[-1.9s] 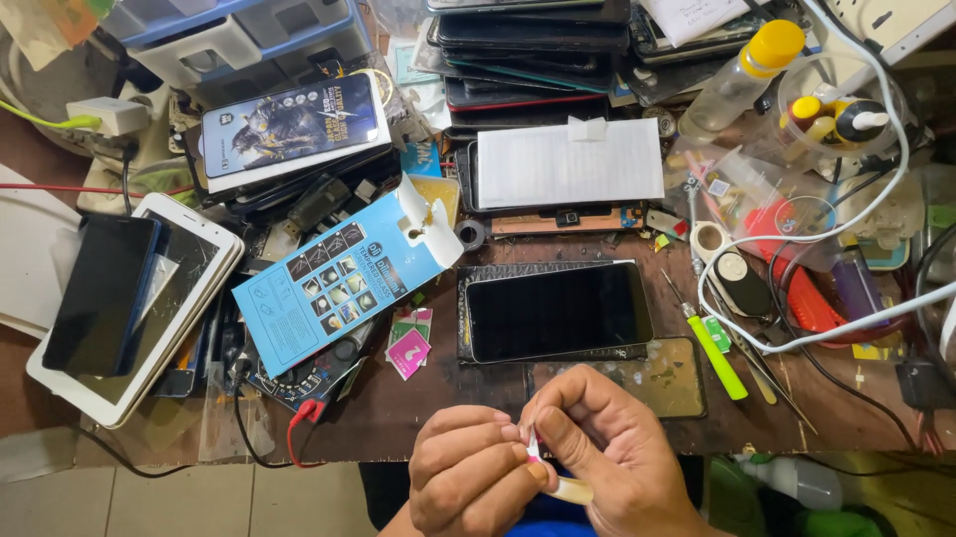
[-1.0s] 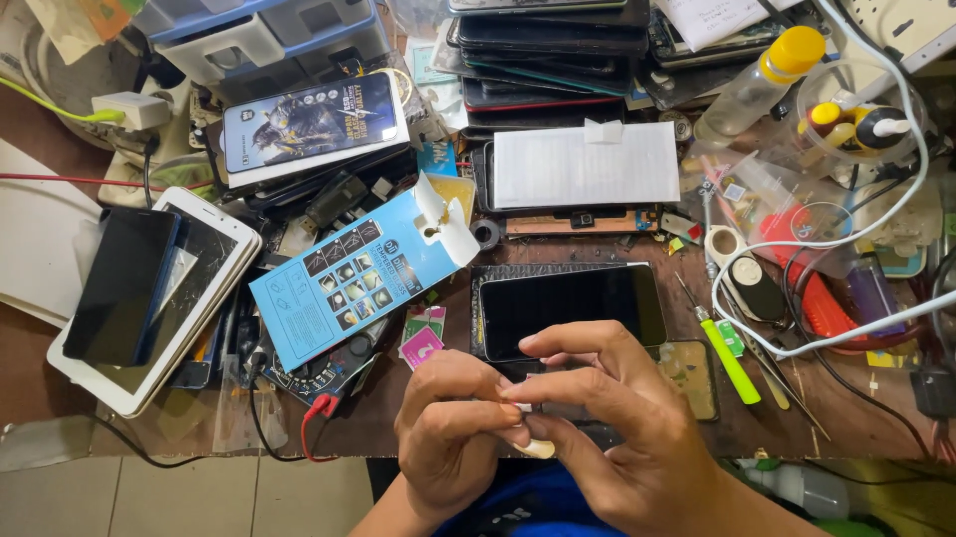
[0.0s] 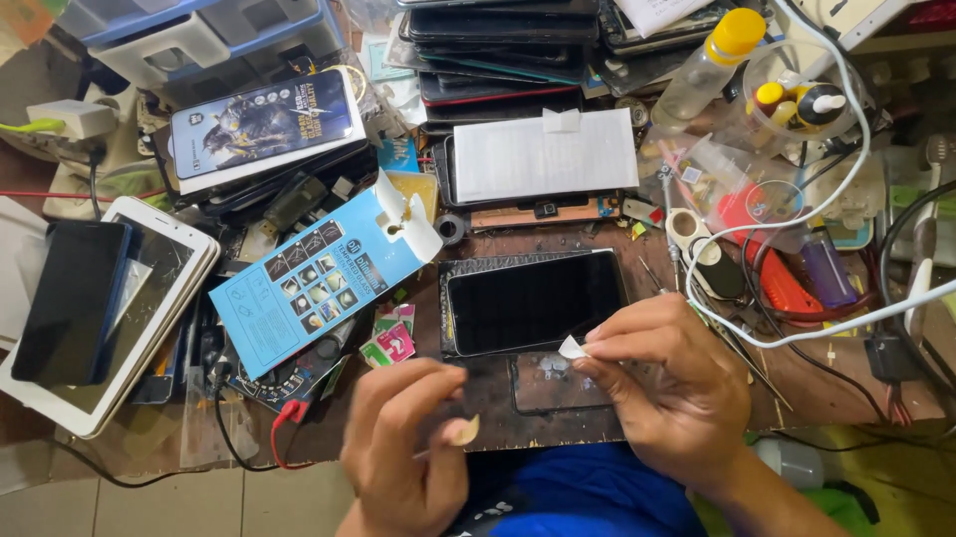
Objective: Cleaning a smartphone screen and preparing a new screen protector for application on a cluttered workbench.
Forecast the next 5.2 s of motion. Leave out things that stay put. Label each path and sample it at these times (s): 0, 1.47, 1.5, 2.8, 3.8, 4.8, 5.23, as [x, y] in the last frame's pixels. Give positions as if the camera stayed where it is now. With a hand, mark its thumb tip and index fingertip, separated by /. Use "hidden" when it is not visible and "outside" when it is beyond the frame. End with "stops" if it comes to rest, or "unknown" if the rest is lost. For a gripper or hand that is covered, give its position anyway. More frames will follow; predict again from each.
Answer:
small white cleaning wipe: [572, 348] [555, 375] [554, 372] [599, 305] [462, 337] [448, 329] [591, 309]
left hand: [455, 413]/[458, 373] [520, 372]/[526, 390] [521, 373]/[525, 385] [468, 383]/[441, 331] [475, 352]/[445, 270] [473, 355]/[446, 272] [497, 367]/[448, 272]
right hand: [580, 358]/[592, 351] [549, 389]/[568, 388] [547, 388]/[564, 385] [636, 299]/[600, 294] [477, 424]/[463, 350] [455, 444]/[447, 338] [592, 411]/[589, 312]

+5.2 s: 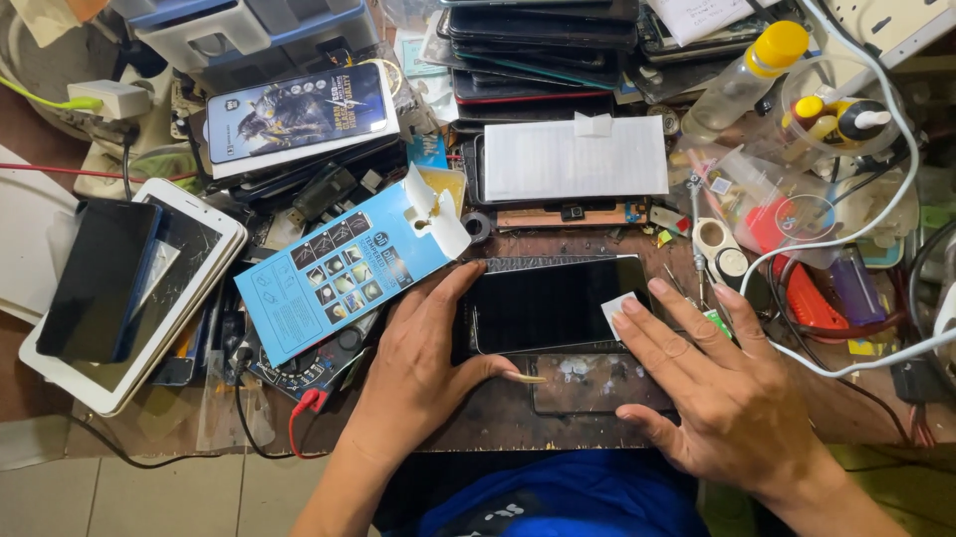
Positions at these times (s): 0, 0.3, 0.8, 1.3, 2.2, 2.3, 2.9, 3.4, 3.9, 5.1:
small white cleaning wipe: [618, 312] [530, 322] [612, 304] [472, 318] [492, 317] [538, 306] [483, 280] [546, 288] [489, 316] [482, 281]
left hand: [519, 366]/[476, 268] [517, 365]/[476, 267] [518, 364]/[475, 269] [481, 348]/[474, 270] [506, 359]/[474, 270] [518, 364]/[474, 269] [503, 358]/[472, 268] [516, 366]/[458, 266] [501, 359]/[454, 267] [511, 363]/[453, 267]
right hand: [616, 414]/[616, 315] [524, 447]/[529, 325] [599, 412]/[606, 309] [464, 451]/[476, 326] [486, 444]/[498, 319] [524, 425]/[538, 309] [454, 418]/[481, 295] [511, 406]/[541, 292] [464, 447]/[487, 317] [454, 404]/[482, 285]

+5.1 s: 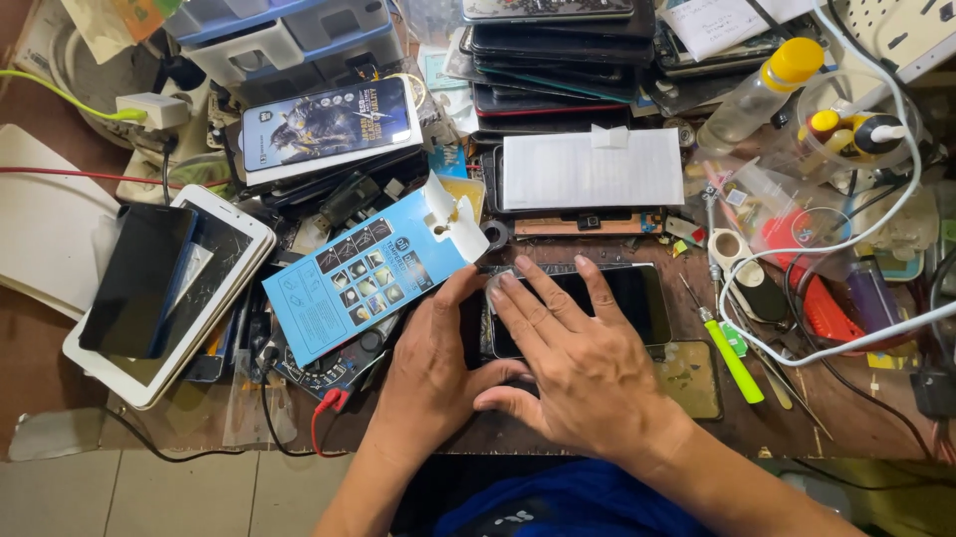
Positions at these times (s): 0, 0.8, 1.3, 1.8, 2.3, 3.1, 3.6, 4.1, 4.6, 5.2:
small white cleaning wipe: [499, 286] [524, 288] [591, 283] [515, 284] [561, 281] [500, 284] [627, 279] [527, 296] [580, 292] [611, 306]
right hand: [470, 405]/[498, 290] [486, 409]/[522, 289] [553, 389]/[587, 281] [472, 405]/[514, 286] [519, 400]/[557, 281] [464, 422]/[502, 291] [568, 394]/[618, 282] [494, 420]/[526, 296] [534, 419]/[575, 294] [573, 430]/[606, 308]

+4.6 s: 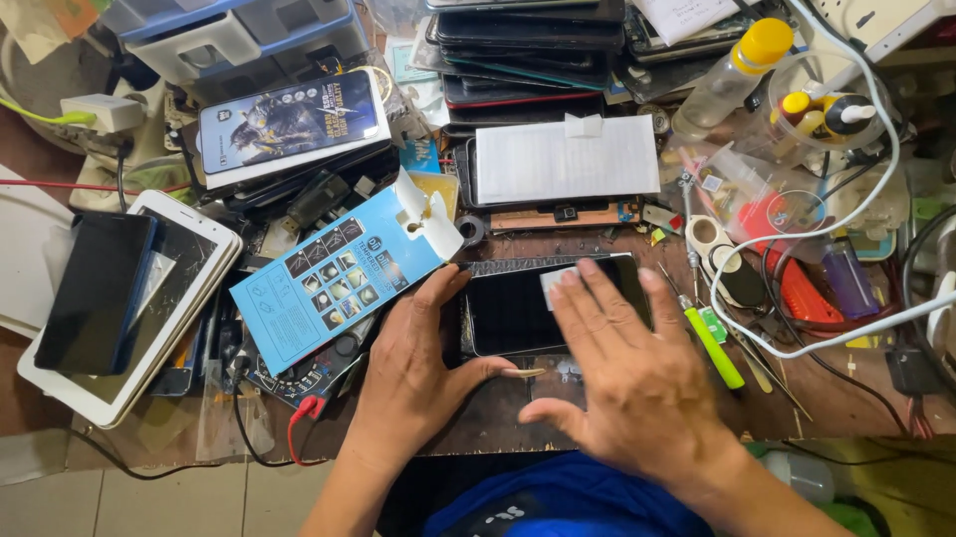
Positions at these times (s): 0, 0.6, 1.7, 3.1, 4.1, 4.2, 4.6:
small white cleaning wipe: [557, 285] [589, 299] [605, 307] [479, 304] [523, 284] [568, 276] [547, 275]
right hand: [515, 416]/[553, 287] [554, 427]/[585, 300] [559, 439]/[596, 309] [462, 451]/[485, 305] [491, 412]/[524, 285] [527, 396]/[564, 276] [497, 406]/[543, 278]

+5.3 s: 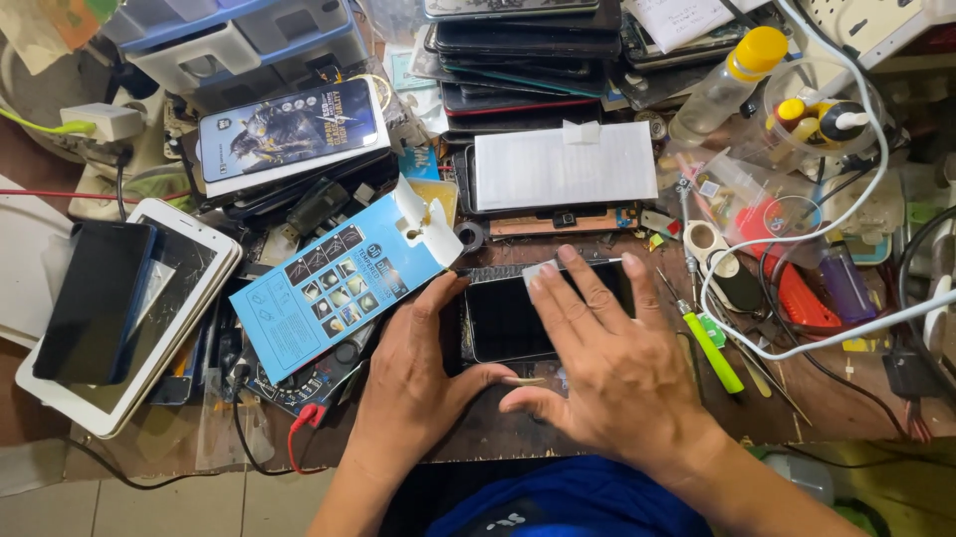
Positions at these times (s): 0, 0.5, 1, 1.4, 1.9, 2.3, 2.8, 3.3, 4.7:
small white cleaning wipe: [539, 276] [486, 287] [476, 293] [489, 294] [557, 271] [578, 275] [503, 294] [613, 281] [541, 286]
left hand: [512, 372]/[450, 275] [508, 369]/[449, 279] [494, 363]/[448, 279] [509, 366]/[448, 278] stops
right hand: [491, 408]/[530, 280] [449, 426]/[483, 292] [443, 437]/[475, 299] [451, 438]/[486, 298] [520, 393]/[556, 272] [525, 402]/[572, 277] [471, 430]/[503, 294] [548, 402]/[603, 283] [501, 413]/[538, 288]

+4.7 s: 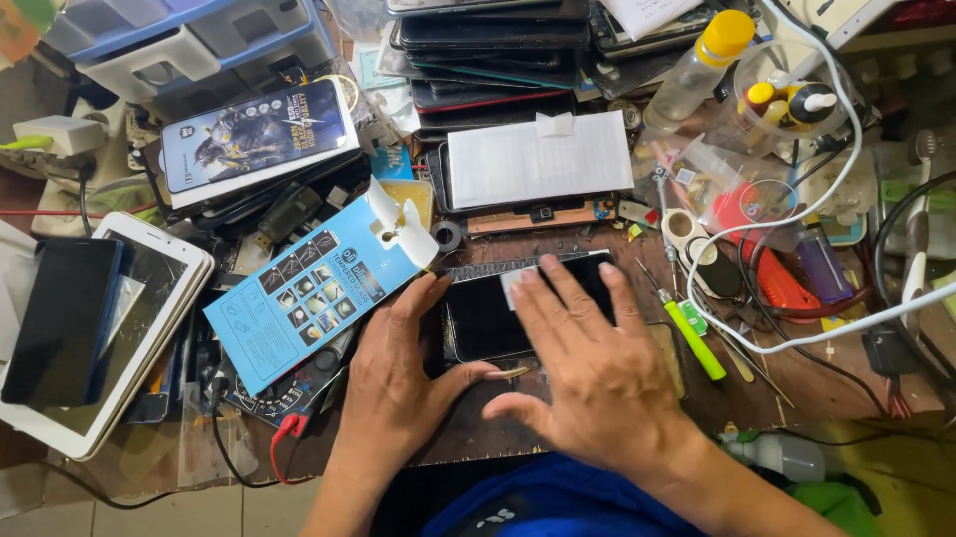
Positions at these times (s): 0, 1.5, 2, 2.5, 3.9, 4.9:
small white cleaning wipe: [517, 285] [543, 313] [510, 330] [567, 317] [456, 333] [630, 358]
left hand: [494, 372]/[430, 277] [496, 372]/[431, 279] [496, 373]/[431, 280] [499, 377]/[430, 277] [480, 358]/[430, 281] [498, 373]/[430, 278]
right hand: [482, 415]/[514, 287] [506, 454]/[538, 315] [490, 468]/[509, 332] [530, 458]/[560, 320] [445, 480]/[461, 336] [662, 365]/[635, 354]

